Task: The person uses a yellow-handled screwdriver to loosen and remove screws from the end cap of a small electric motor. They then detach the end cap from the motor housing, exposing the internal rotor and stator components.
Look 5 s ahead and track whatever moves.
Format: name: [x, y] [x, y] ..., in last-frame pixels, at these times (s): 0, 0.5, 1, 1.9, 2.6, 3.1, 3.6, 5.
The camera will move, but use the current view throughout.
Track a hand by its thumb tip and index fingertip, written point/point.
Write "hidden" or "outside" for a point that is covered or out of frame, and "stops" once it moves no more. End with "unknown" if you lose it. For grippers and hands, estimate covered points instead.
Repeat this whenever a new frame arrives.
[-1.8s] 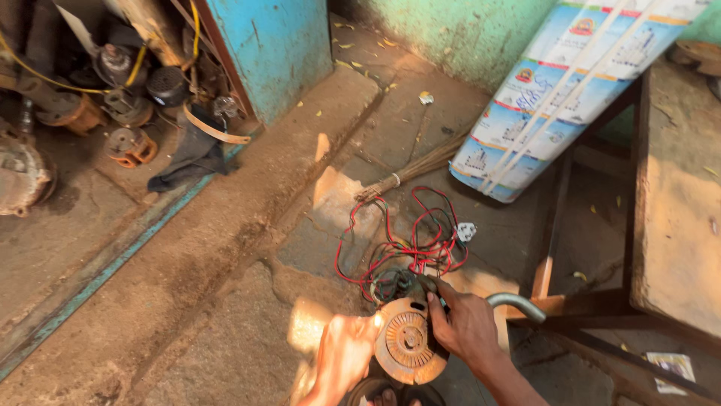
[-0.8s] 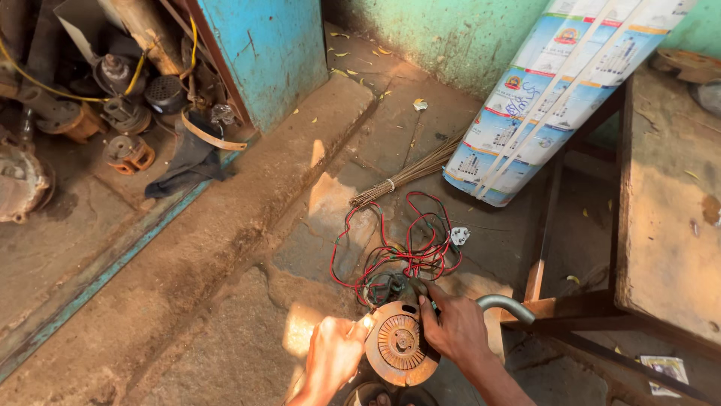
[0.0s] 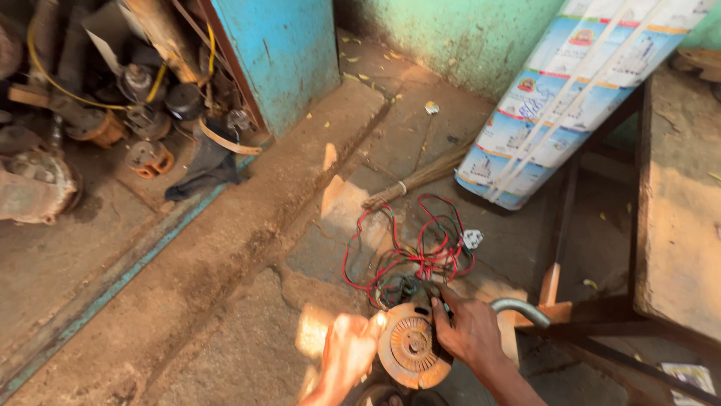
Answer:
flat yellow-orange hand tool: [377, 325] [378, 329] [373, 341] [380, 329] hidden hidden hidden hidden
left hand: [380, 316]/[368, 349] [379, 318]/[367, 351] [385, 329]/[368, 350] [386, 323]/[361, 339] [391, 315]/[363, 333] [389, 318]/[362, 336] [392, 319]/[366, 342] [393, 312]/[364, 323]
right hand: [434, 301]/[437, 286] [435, 304]/[435, 287] [436, 306]/[437, 287] [434, 305]/[438, 291] [423, 312]/[438, 293] [431, 340]/[436, 282] [425, 332]/[434, 280] [427, 332]/[435, 279]

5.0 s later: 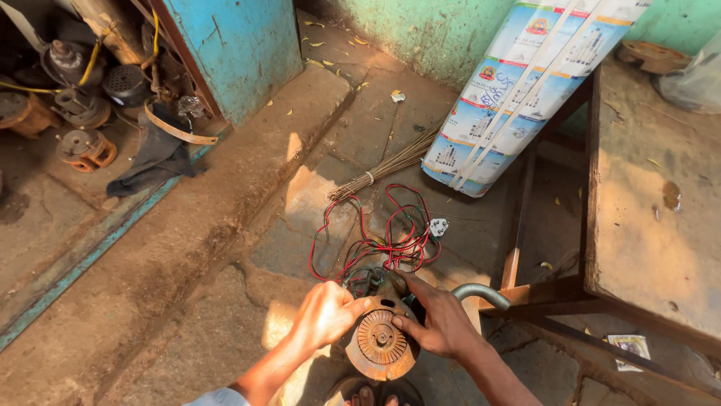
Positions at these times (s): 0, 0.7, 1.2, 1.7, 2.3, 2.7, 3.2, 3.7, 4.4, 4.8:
flat yellow-orange hand tool: hidden hidden hidden hidden [347, 384] [357, 387] [354, 399] [347, 366] [343, 388] [338, 377]
left hand: [361, 303]/[332, 317] [357, 318]/[334, 340] [354, 307]/[336, 334] [361, 305]/[334, 321] [351, 363]/[350, 400] [356, 349]/[362, 384] [347, 358]/[353, 385] [352, 342]/[348, 383] [354, 339]/[345, 378] [346, 353]/[341, 392]
right hand: [395, 319]/[400, 267] [396, 320]/[400, 264] [396, 318]/[407, 267] [394, 318]/[396, 263] [395, 320]/[405, 268] [398, 317]/[403, 264] [398, 321]/[403, 267] [397, 332]/[404, 269] [394, 337]/[400, 269] [400, 332]/[399, 266]

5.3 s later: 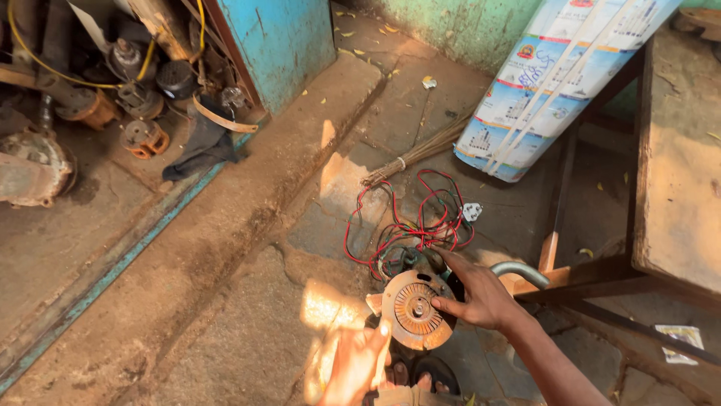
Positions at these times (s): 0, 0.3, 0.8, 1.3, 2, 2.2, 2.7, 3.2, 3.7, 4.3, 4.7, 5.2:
flat yellow-orange hand tool: [381, 355] [375, 328] [360, 327] [371, 306] [375, 312] [373, 312] [362, 307] [383, 326] [383, 330] [391, 329] [378, 331] [423, 298]
left hand: [383, 319]/[380, 358] [375, 316]/[373, 348] [359, 334]/[352, 329] [373, 304]/[366, 298] [384, 315]/[372, 316] [390, 312]/[374, 306] [377, 312]/[365, 305] [387, 315]/[377, 314] [391, 320]/[379, 319] [402, 324]/[391, 320] [392, 323]/[379, 317] [415, 302]/[420, 294]
right hand: [433, 301]/[437, 242] [433, 297]/[438, 239] [447, 267]/[453, 244] [447, 262]/[453, 263] [446, 261]/[454, 264] [446, 263]/[454, 266] [445, 262]/[454, 264] [443, 262]/[452, 264] [443, 261]/[453, 264] [444, 264]/[453, 268] [447, 264]/[453, 267] [443, 330]/[444, 309]

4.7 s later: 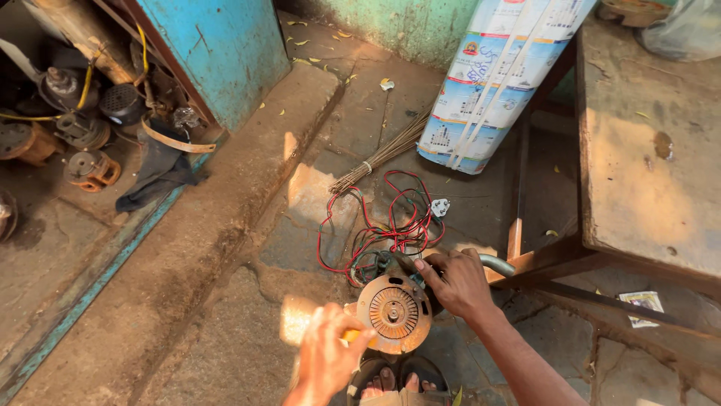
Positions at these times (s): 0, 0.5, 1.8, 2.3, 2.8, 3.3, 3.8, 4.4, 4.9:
flat yellow-orange hand tool: [356, 336] [395, 298] [456, 310] [451, 327] [427, 306] hidden hidden hidden [429, 295]
rusty electric pump motor with bent pipe: [394, 312] [393, 298] [394, 303] [392, 300] stops
left hand: [369, 327]/[356, 322] [387, 303]/[392, 293] [375, 267]/[368, 258] [389, 267]/[377, 261] stops
right hand: [416, 260]/[424, 261] [417, 326]/[417, 304] [474, 326]/[478, 319] [452, 314]/[450, 301] [440, 313]/[426, 301] [434, 307]/[425, 299] [436, 302]/[430, 302] [440, 302]/[432, 297] [439, 311]/[426, 304]

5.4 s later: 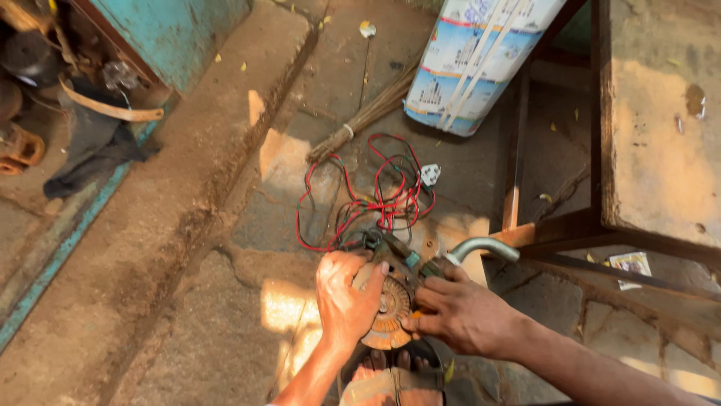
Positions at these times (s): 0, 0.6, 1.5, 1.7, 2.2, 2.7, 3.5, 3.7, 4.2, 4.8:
flat yellow-orange hand tool: [415, 316] [422, 313] [417, 339] [413, 335] [419, 338] [423, 342] [431, 336] [420, 330] stops
left hand: [384, 268]/[370, 265] [385, 270]/[371, 268] [384, 273]/[371, 272] [385, 274]/[371, 275] [386, 273]/[371, 273] [387, 272]/[373, 269] [383, 287]/[373, 265] [382, 363]/[357, 265] [400, 361]/[351, 274] [390, 322]/[366, 287]
right hand: [437, 327]/[426, 324] [426, 337]/[415, 326] [424, 355]/[410, 341] [428, 351]/[410, 339] [432, 357]/[414, 343] [433, 357]/[410, 343] [428, 353]/[417, 337] [427, 354]/[415, 339] [430, 353]/[407, 334] [426, 357]/[413, 336]

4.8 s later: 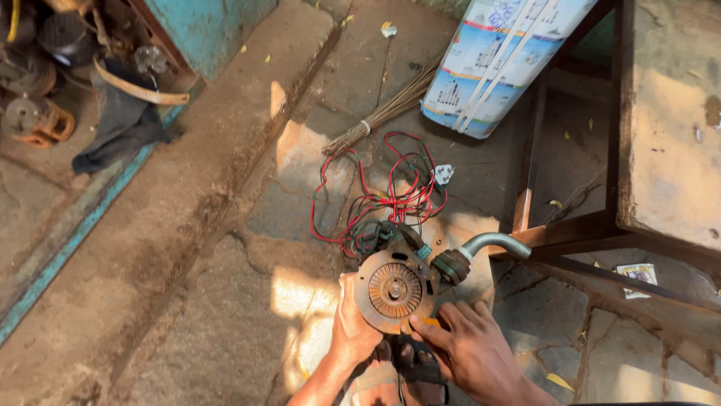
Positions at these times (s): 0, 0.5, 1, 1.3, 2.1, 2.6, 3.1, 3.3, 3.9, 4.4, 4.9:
flat yellow-orange hand tool: [429, 323] [427, 299] [427, 288] [431, 291] [434, 301] [431, 293] [433, 299] [433, 295] [431, 294] [428, 289] [434, 276]
left hand: [399, 310]/[377, 274] [395, 313]/[374, 285] [393, 313]/[372, 286] [392, 313]/[372, 286] [389, 312]/[371, 286] [393, 314]/[373, 287] stops
right hand: [432, 344]/[421, 323] [433, 329]/[435, 298] [433, 318]/[436, 286] [436, 315]/[437, 283] [436, 315]/[438, 287] [436, 313]/[440, 287] [439, 313]/[440, 286] [439, 309]/[439, 281] [438, 311]/[437, 280] [435, 315]/[433, 285] [441, 292]/[438, 272]

